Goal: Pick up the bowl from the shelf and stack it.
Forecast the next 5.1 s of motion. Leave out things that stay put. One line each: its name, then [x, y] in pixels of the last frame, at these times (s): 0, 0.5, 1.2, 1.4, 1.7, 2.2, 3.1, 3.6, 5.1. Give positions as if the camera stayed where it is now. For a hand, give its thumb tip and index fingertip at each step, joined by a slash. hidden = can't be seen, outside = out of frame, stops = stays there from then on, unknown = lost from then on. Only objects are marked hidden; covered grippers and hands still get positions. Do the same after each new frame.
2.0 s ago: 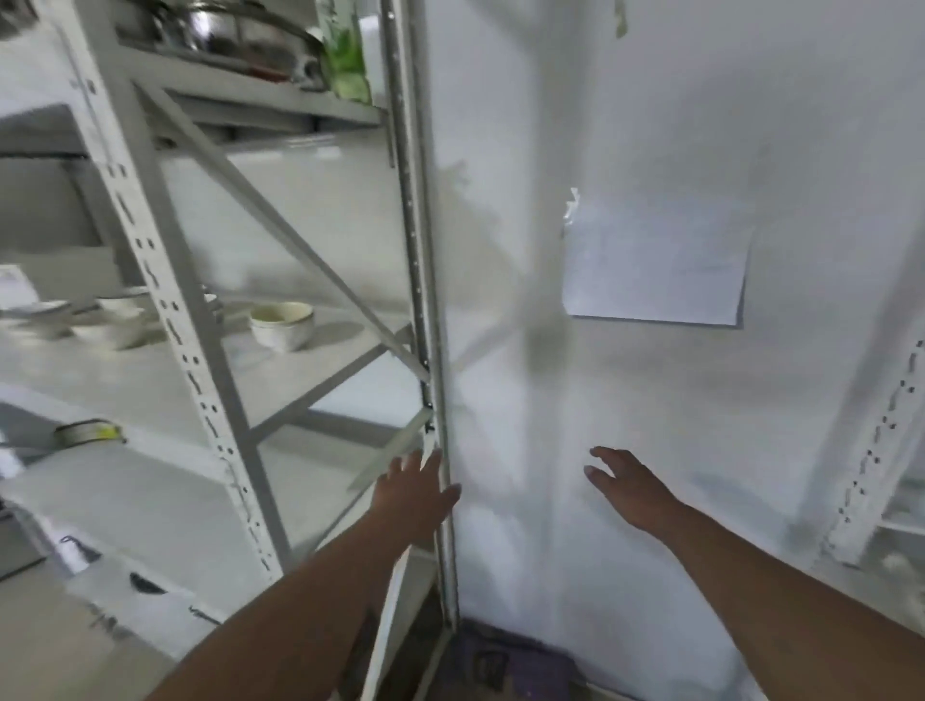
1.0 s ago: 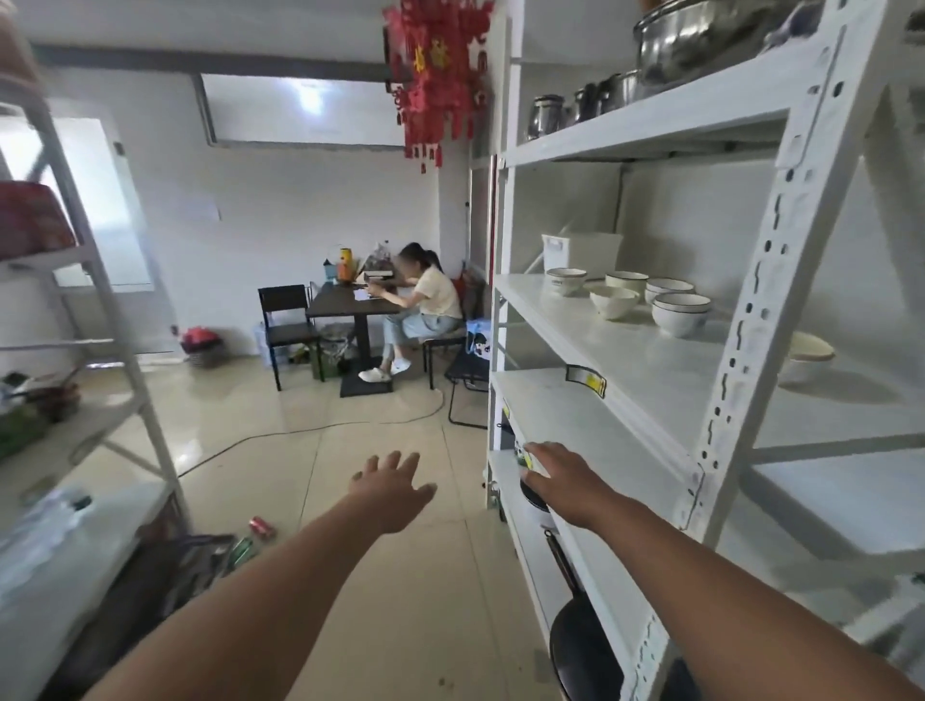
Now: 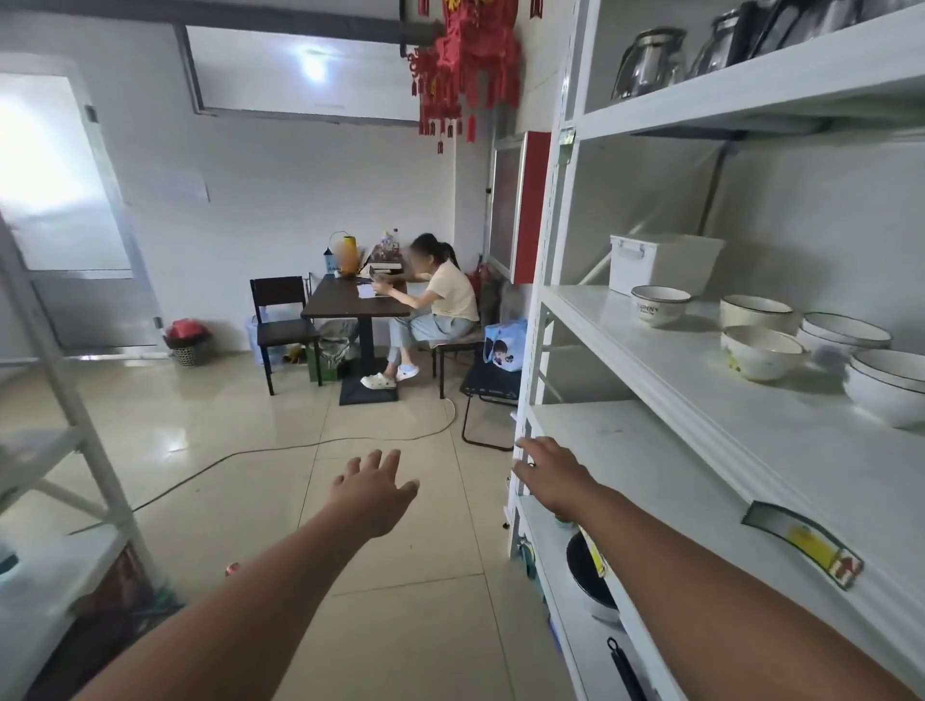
red-rimmed white bowl stack: [661, 304] [661, 304] [661, 304] [661, 304] [661, 304] [661, 304] [663, 302] [654, 294] [667, 280]
yellow-rimmed floral bowl stack: [760, 351] [760, 351] [760, 351] [760, 351] [760, 351] [760, 351] [765, 352] [769, 357] [745, 333]
left hand: [416, 478]/[395, 445] [418, 392]/[401, 372] [432, 340]/[424, 327] [454, 323]/[447, 309] [514, 288]/[508, 274] [632, 306]/[641, 269] [645, 317]/[653, 293] [641, 309]/[637, 289] [643, 286]/[658, 273]
right hand: [514, 457]/[515, 439] [491, 385]/[492, 375] [475, 331]/[481, 325] [487, 303]/[492, 297] [545, 259]/[552, 255] [722, 274]/[756, 268] [711, 352]/[765, 342] [724, 357]/[758, 361] [696, 334]/[720, 338]

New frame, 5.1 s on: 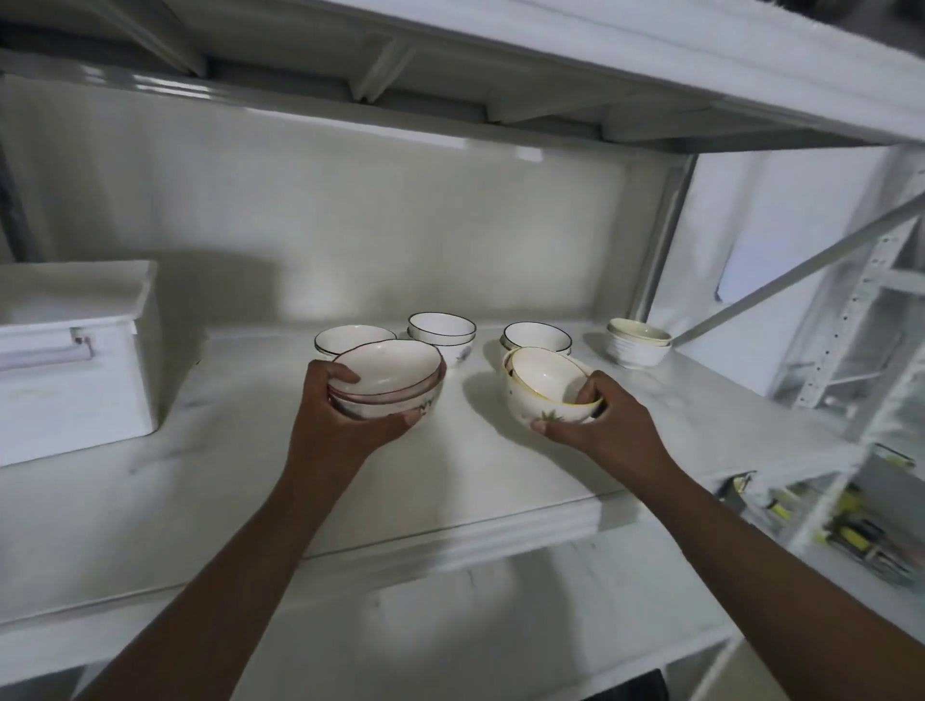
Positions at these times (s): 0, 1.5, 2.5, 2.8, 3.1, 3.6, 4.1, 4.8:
red-rimmed white bowl stack: [386, 380] outside outside outside outside outside outside outside
yellow-rimmed floral bowl stack: [551, 387] outside outside outside outside outside outside outside
left hand: [419, 421]/[359, 378] outside outside outside outside outside outside outside
right hand: [535, 426]/[586, 412] outside outside outside outside outside outside outside

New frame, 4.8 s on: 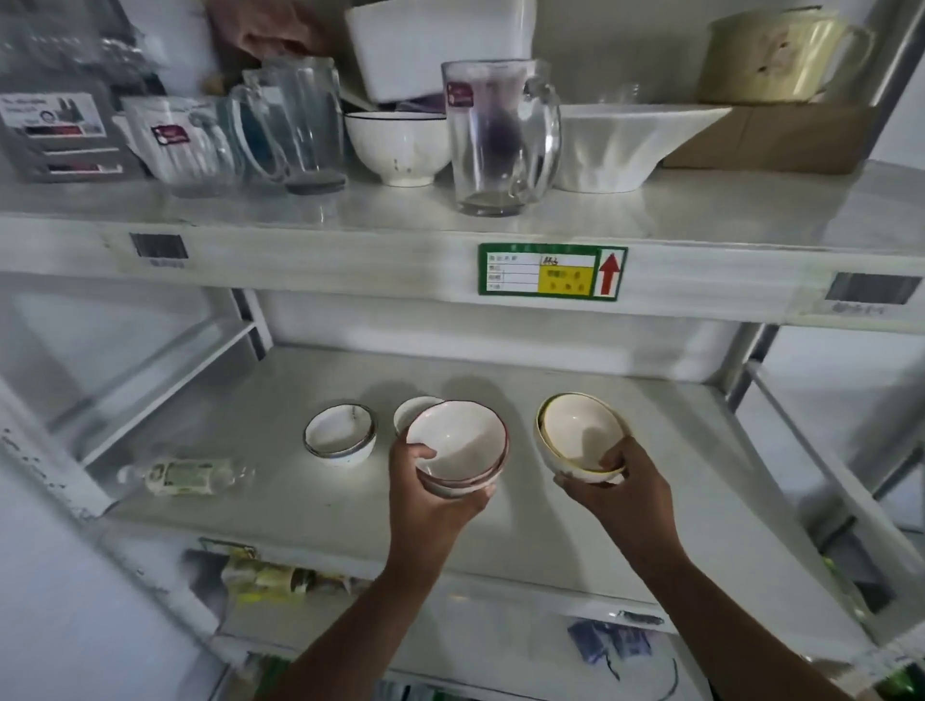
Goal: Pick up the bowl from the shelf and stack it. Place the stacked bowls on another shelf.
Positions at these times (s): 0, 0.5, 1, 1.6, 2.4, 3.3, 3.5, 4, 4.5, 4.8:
red-rimmed white bowl stack: [457, 448] [481, 459] [490, 448] [496, 435] [494, 424] [494, 424] hidden hidden hidden hidden
yellow-rimmed floral bowl stack: [582, 437] [559, 439] [563, 445] [566, 442] [571, 446] hidden hidden hidden hidden hidden
left hand: [491, 488]/[435, 453] [499, 501]/[467, 453] [514, 484]/[476, 455] [517, 468]/[479, 438] [453, 405]/[430, 378] [103, 517]/[75, 501] outside outside unknown
right hand: [555, 482]/[605, 472] [533, 471]/[571, 448] [541, 477]/[573, 461] [553, 485]/[572, 455] [558, 393]/[572, 375] [277, 422]/[285, 399] [145, 466]/[156, 444] outside unknown

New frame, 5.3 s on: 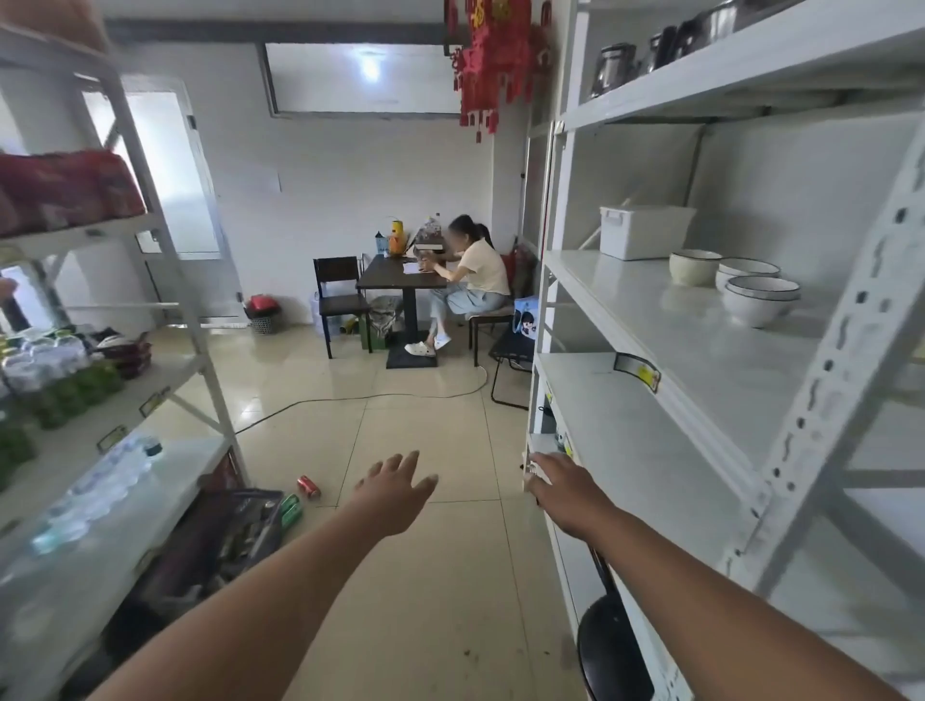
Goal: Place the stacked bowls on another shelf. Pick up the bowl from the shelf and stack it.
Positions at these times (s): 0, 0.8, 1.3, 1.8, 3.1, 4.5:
left hand: [434, 474]/[413, 446] [412, 378]/[396, 367] [404, 342]/[392, 335] [394, 310]/[387, 306] [627, 258]/[636, 248] [678, 271]/[673, 258]
right hand: [527, 471]/[530, 453] [479, 379]/[482, 371] [468, 343]/[470, 337] [446, 307]/[450, 303] [681, 282]/[706, 277] [711, 279]/[731, 278]

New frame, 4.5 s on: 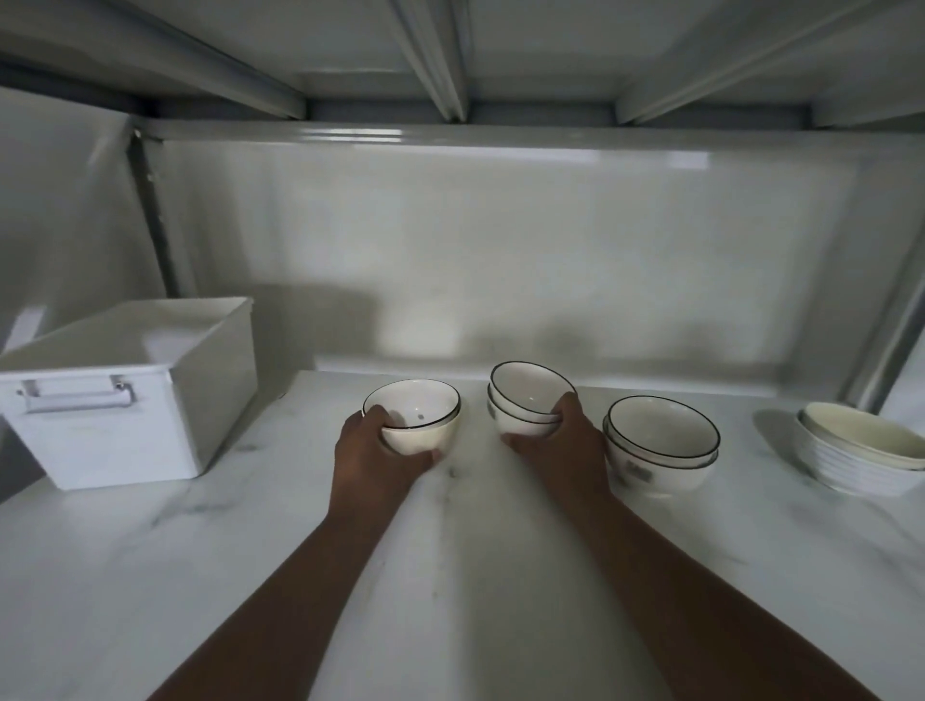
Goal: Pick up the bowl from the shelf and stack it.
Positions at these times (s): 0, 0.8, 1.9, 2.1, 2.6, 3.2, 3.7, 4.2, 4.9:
dark-rimmed cream bowl stack: [413, 415] [411, 418] [424, 414] [446, 417] [601, 461] outside hidden hidden hidden
black-rimmed white bowl stack: [529, 399] [531, 399] [543, 426] [579, 437] [840, 543] outside hidden hidden hidden
left hand: [441, 456]/[406, 434] [441, 464]/[408, 442] [440, 477]/[407, 438] [461, 483]/[424, 437] [625, 553]/[573, 497] outside unknown
right hand: [505, 438]/[552, 425] [508, 438]/[556, 432] [519, 481]/[584, 467] [551, 492]/[621, 483] [787, 610]/[921, 638] outside unknown

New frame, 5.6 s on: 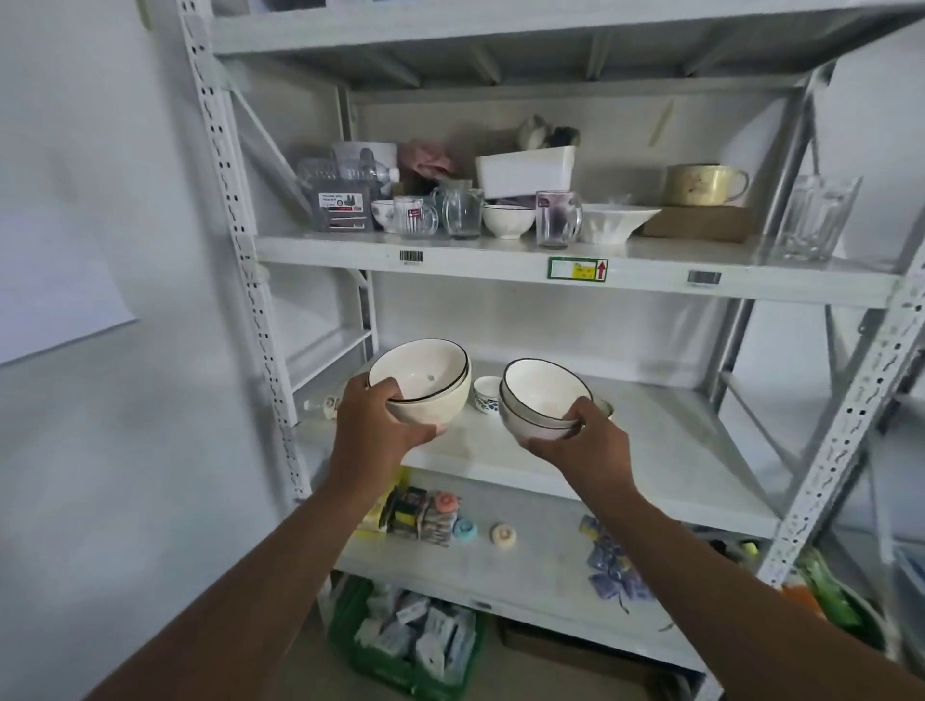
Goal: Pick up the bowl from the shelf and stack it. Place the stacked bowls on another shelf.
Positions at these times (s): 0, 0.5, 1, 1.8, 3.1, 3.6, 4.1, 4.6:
dark-rimmed cream bowl stack: [421, 382] [417, 349] [432, 357] [439, 414] [444, 407] [444, 407] [444, 407] hidden
black-rimmed white bowl stack: [543, 400] [517, 363] [512, 364] [493, 413] [490, 413] [490, 413] [490, 413] hidden
left hand: [443, 430]/[407, 399] [433, 381]/[408, 364] [445, 386]/[424, 373] [447, 434]/[433, 428] [429, 383]/[420, 373] [404, 362]/[392, 350] [313, 362]/[297, 363] [216, 433]/[166, 439]
right hand: [524, 440]/[565, 432] [498, 389]/[529, 384] [497, 386]/[522, 383] [483, 434]/[499, 426] [506, 413]/[512, 388] [463, 353]/[471, 343] [370, 348]/[370, 341] [283, 390]/[270, 384]

